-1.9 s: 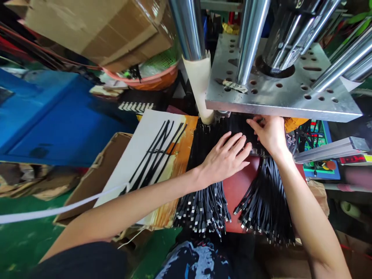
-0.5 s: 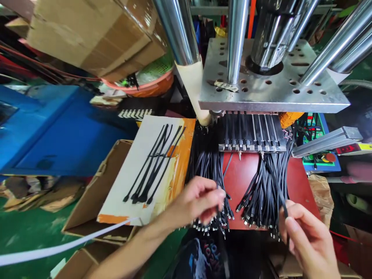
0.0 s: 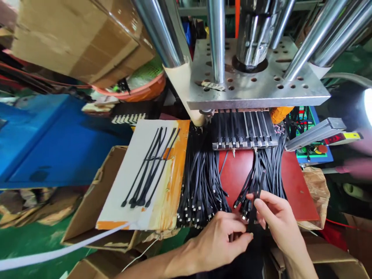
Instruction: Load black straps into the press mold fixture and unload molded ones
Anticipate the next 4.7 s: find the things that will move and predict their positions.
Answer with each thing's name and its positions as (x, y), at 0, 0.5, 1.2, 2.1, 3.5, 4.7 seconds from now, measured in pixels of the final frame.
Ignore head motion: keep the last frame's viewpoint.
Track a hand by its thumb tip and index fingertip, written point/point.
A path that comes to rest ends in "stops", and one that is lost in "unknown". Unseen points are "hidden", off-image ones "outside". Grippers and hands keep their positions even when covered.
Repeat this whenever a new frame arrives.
flat black strap: (260, 190) (258, 202) (243, 194) (250, 129) stops
flat black strap: (247, 225) (245, 199) (239, 194) (246, 129) stops
left hand: (250, 237)/(244, 250) (252, 181)/(255, 187) (254, 175)/(246, 177) (243, 153)/(250, 144) (202, 172)/(197, 181) (263, 242)/(259, 236)
right hand: (253, 205)/(248, 208) (251, 210)/(244, 202) (240, 196)/(240, 204) (244, 118)/(250, 125) (265, 181)/(271, 185) (259, 203)/(256, 216)

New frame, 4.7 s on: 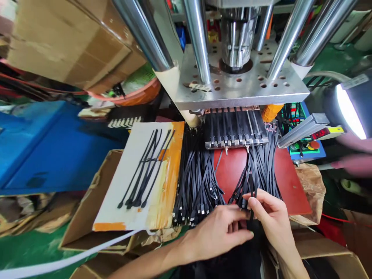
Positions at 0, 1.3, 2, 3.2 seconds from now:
pair of flat black straps: (253, 198) (251, 186) (244, 178) (255, 126)
left hand: (254, 235)/(251, 230) (258, 180)/(249, 187) (254, 170)/(242, 181) (248, 144)/(256, 138)
right hand: (249, 197)/(247, 210) (249, 193)/(243, 190) (244, 179)/(243, 191) (249, 121)/(255, 126)

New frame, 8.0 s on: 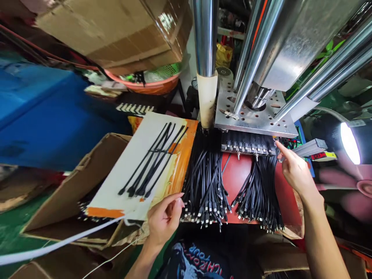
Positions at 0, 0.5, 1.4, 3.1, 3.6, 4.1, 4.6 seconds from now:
left hand: (179, 201)/(183, 195) (184, 187)/(184, 184) (190, 180)/(187, 187) unknown
right hand: (285, 161)/(275, 144) (283, 186)/(281, 184) (237, 190)/(236, 192) (290, 187)/(290, 184) (284, 189)/(283, 183) (287, 187)/(282, 183) (288, 189)/(285, 187)

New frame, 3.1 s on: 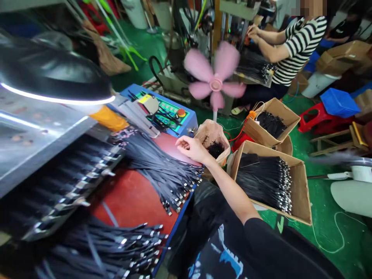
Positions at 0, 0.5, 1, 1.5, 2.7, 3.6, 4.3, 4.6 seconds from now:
bunch of molded black straps: hidden hidden hidden hidden hidden (2, 218) outside outside
black plastic runner sprue: hidden hidden hidden hidden hidden (2, 205) outside (213, 124)
right hand: (179, 148)/(177, 146) (181, 152)/(175, 150) (179, 150)/(176, 151) (181, 150)/(183, 149) (137, 160)/(136, 151) (22, 181)/(29, 172) (75, 243)/(84, 244) (210, 133)/(213, 126)

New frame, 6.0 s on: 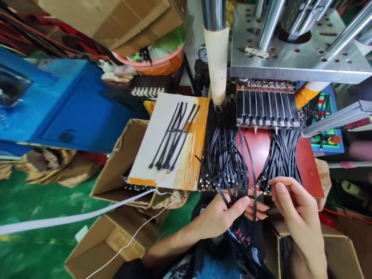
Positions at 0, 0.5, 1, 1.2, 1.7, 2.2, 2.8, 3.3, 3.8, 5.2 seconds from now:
bunch of molded black straps: (235, 182) (233, 182) (164, 138) (176, 138) (180, 129) stops
flat black strap: hidden hidden hidden hidden hidden (221, 138) (259, 179) (249, 166) (258, 168) (242, 144)
flat black strap: hidden hidden hidden hidden hidden (298, 142) (261, 163) (262, 165) (266, 170) (246, 145)
left hand: (256, 198)/(266, 194) (250, 200)/(262, 206) (176, 146)/(181, 145) (181, 139)/(179, 140) (213, 146)/(208, 149) (227, 150)/(219, 158) (262, 181)/(252, 187) (265, 160)/(264, 154) (269, 156)/(271, 160) (251, 112)/(252, 118)
right hand: (272, 188)/(267, 186) (257, 184)/(255, 192) (254, 184)/(249, 183) (273, 173)/(269, 172) (283, 157)/(285, 165) (298, 163)/(299, 164) (254, 202)/(258, 202) (255, 178)/(253, 186) (260, 176)/(262, 181) (243, 172)/(248, 181)

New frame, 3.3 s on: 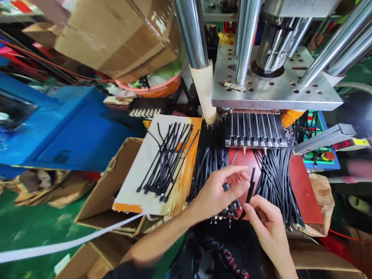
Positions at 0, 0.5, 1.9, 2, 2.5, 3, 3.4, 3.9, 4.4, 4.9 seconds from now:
flat black strap: (232, 198) (238, 203) (228, 170) (236, 159) (228, 130) (231, 130) (230, 130) stops
flat black strap: (250, 192) (254, 199) (232, 172) (242, 162) (234, 129) (237, 129) (236, 129) stops
pair of flat black straps: hidden hidden hidden hidden hidden hidden hidden hidden (243, 185) (261, 192)
left hand: (250, 189)/(252, 180) (252, 187)/(255, 189) (236, 139)/(238, 143) (235, 127)/(236, 129) (227, 150)/(236, 141) (236, 154)/(238, 139) (237, 129)/(237, 118) (229, 149)/(223, 150) (251, 196)/(240, 197) (272, 202)/(263, 211)
right hand: (243, 206)/(243, 215) (249, 204)/(251, 211) (233, 198)/(238, 208) (236, 192)/(246, 202) (230, 120)/(237, 125) (239, 119)/(241, 120) (245, 123)/(238, 116) (262, 155)/(267, 151) (280, 183)/(282, 186) (264, 217)/(267, 228)

